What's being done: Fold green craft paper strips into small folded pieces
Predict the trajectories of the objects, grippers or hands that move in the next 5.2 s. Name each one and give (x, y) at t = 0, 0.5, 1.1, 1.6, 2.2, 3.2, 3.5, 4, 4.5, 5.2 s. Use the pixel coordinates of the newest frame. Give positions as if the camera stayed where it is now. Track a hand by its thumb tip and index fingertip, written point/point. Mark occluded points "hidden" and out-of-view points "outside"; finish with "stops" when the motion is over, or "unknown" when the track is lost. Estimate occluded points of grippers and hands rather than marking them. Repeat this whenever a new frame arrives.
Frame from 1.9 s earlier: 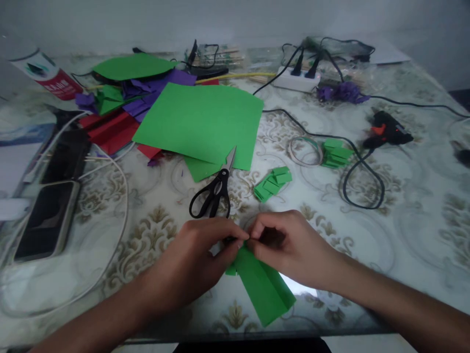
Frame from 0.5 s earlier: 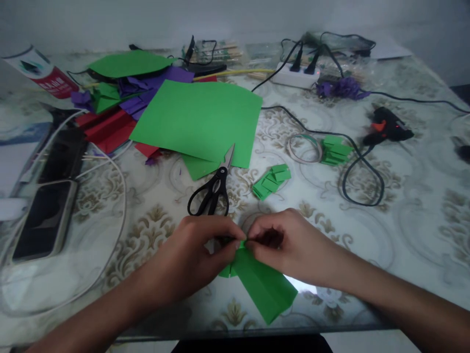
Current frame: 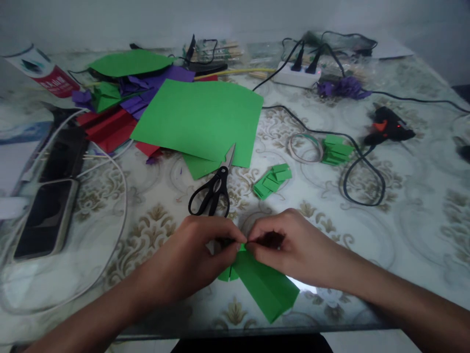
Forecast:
long creased green paper strip: (262, 278) (264, 280) (265, 274) (263, 276) (258, 278) (227, 271) (232, 277) (232, 276) (238, 278) (252, 286)
left hand: (236, 246)/(247, 250) (234, 247)/(246, 252) (232, 243)/(246, 247) (236, 241)/(244, 239) (235, 245)/(239, 250) (238, 226)/(237, 230) (239, 230)/(239, 232) (232, 235)/(239, 234) (234, 235)/(239, 238) (236, 242)/(237, 250)
right hand: (253, 250)/(250, 259) (252, 251)/(247, 258) (252, 250)/(250, 256) (251, 247)/(249, 255) (251, 247)/(248, 258) (245, 239)/(244, 232) (245, 236)/(244, 237) (250, 237)/(246, 240) (250, 241)/(244, 239) (248, 248)/(244, 238)

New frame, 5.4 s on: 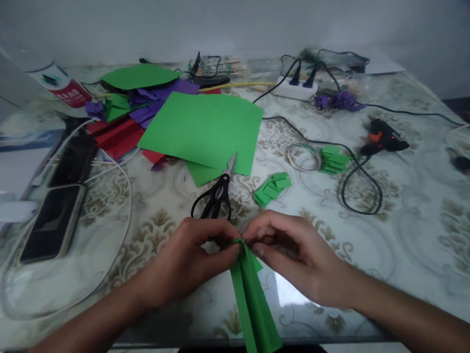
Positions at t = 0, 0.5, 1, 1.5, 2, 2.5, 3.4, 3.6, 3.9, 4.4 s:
long creased green paper strip: (250, 290) (251, 296) (241, 296) (249, 286) (255, 288) (258, 269) (253, 289) (253, 281) (251, 281) (251, 287)
left hand: (239, 246)/(240, 254) (236, 254)/(242, 257) (236, 257)/(237, 266) (235, 248)/(241, 262) (235, 246)/(239, 240) (231, 248)/(240, 248) (236, 248)/(242, 258) (234, 244)/(240, 251) (232, 247)/(239, 254) (208, 267)/(246, 286)
right hand: (254, 245)/(244, 244) (251, 258)/(232, 250) (250, 259)/(236, 252) (252, 252)/(240, 247) (250, 257)/(243, 251) (248, 261)/(250, 256) (252, 260)/(243, 265) (254, 258)/(245, 262) (252, 259)/(244, 263) (257, 251)/(245, 255)

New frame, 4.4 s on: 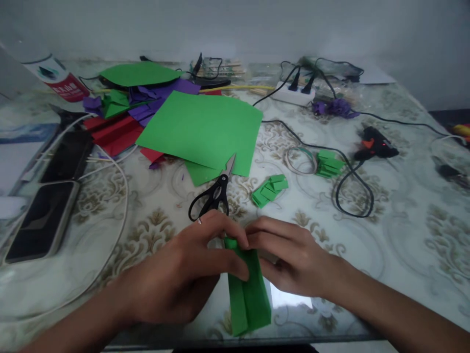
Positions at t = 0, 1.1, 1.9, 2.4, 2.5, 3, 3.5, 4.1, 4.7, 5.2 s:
long creased green paper strip: (248, 286) (243, 282) (248, 275) (235, 279) (237, 274) (240, 272) (245, 271) (249, 269) (241, 245) (233, 226)
left hand: (206, 266)/(244, 285) (226, 278)/(225, 297) (212, 223)/(217, 209) (232, 222)/(232, 222) (232, 224)/(231, 224) (235, 235)/(236, 235) (240, 245)/(239, 235) (233, 235)/(235, 230) (242, 285)/(251, 236) (215, 227)/(222, 206)
right hand: (254, 250)/(243, 255) (254, 251)/(243, 250) (256, 258)/(240, 241) (268, 278)/(240, 238) (265, 256)/(237, 237) (250, 241)/(246, 246) (254, 235)/(244, 241) (254, 232)/(246, 237) (257, 221)/(248, 205) (251, 220)/(252, 215)

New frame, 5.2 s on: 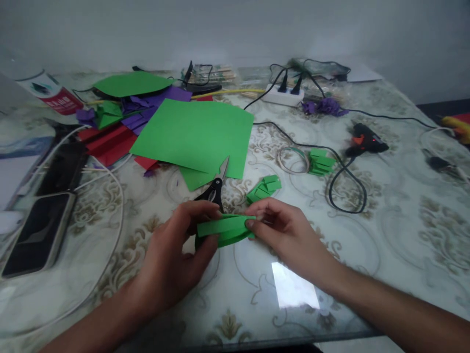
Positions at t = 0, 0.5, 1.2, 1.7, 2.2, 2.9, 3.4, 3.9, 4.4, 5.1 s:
long creased green paper strip: (226, 229) (240, 213) (247, 210) (245, 206) (247, 211) (252, 214) (259, 220) (252, 209) (245, 203) (236, 201)
left hand: (209, 231)/(215, 210) (223, 234)/(209, 213) (214, 235)/(228, 232) (229, 232)/(236, 222) (228, 230)/(235, 226) (223, 232)/(238, 231) (229, 238)/(238, 227) (230, 241)/(236, 229) (230, 236)/(236, 230) (224, 228)/(229, 232)
right hand: (244, 222)/(246, 218) (238, 234)/(247, 224) (237, 238)/(241, 226) (233, 237)/(243, 228) (236, 235)/(241, 228) (240, 235)/(246, 220) (247, 232)/(246, 215) (241, 242)/(246, 219) (237, 246)/(246, 215) (244, 228)/(252, 215)

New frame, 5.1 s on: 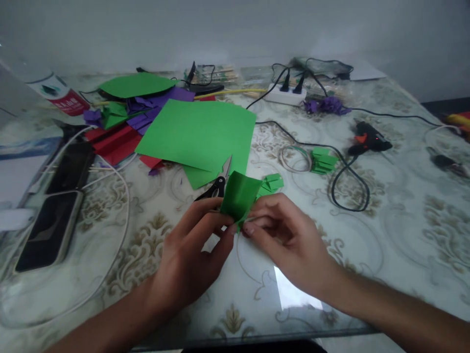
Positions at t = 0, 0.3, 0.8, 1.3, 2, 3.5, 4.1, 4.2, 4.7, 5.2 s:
long creased green paper strip: (239, 198) (244, 201) (240, 200) (245, 202) (239, 200) (252, 208) (255, 211) (255, 211) (250, 207) (250, 208)
left hand: (228, 225)/(232, 228) (230, 226)/(235, 227) (231, 227)/(235, 225) (230, 225)/(236, 225) (231, 223)/(232, 217) (234, 228)/(241, 222) (225, 230)/(239, 221) (226, 230)/(239, 221) (227, 228)/(241, 218) (227, 229)/(241, 222)
right hand: (247, 225)/(255, 212) (242, 227)/(248, 226) (237, 237)/(247, 220) (241, 227)/(248, 222) (242, 228)/(248, 221) (246, 229)/(248, 227) (242, 232)/(244, 217) (242, 231)/(244, 219) (243, 234)/(243, 217) (242, 235)/(245, 217)

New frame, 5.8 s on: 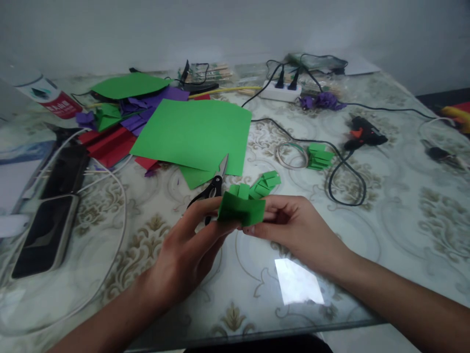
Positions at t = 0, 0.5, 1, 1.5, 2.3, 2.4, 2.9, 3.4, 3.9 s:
long creased green paper strip: (242, 208) (238, 207) (224, 201) (225, 195) (224, 197) (223, 196) (233, 204) (241, 203) (247, 198)
left hand: (222, 228)/(237, 223) (225, 226)/(238, 219) (226, 223)/(237, 221) (237, 229)/(238, 223) (234, 231)/(234, 235) (234, 231)/(234, 234) (228, 226)/(235, 225) (228, 228)/(237, 226) (227, 235)/(243, 226)
right hand: (242, 234)/(243, 216) (241, 238)/(242, 216) (241, 232)/(240, 215) (243, 230)/(243, 212) (243, 223)/(241, 214) (243, 222)/(241, 214) (245, 220)/(244, 212) (238, 239)/(238, 219) (243, 222)/(248, 222)

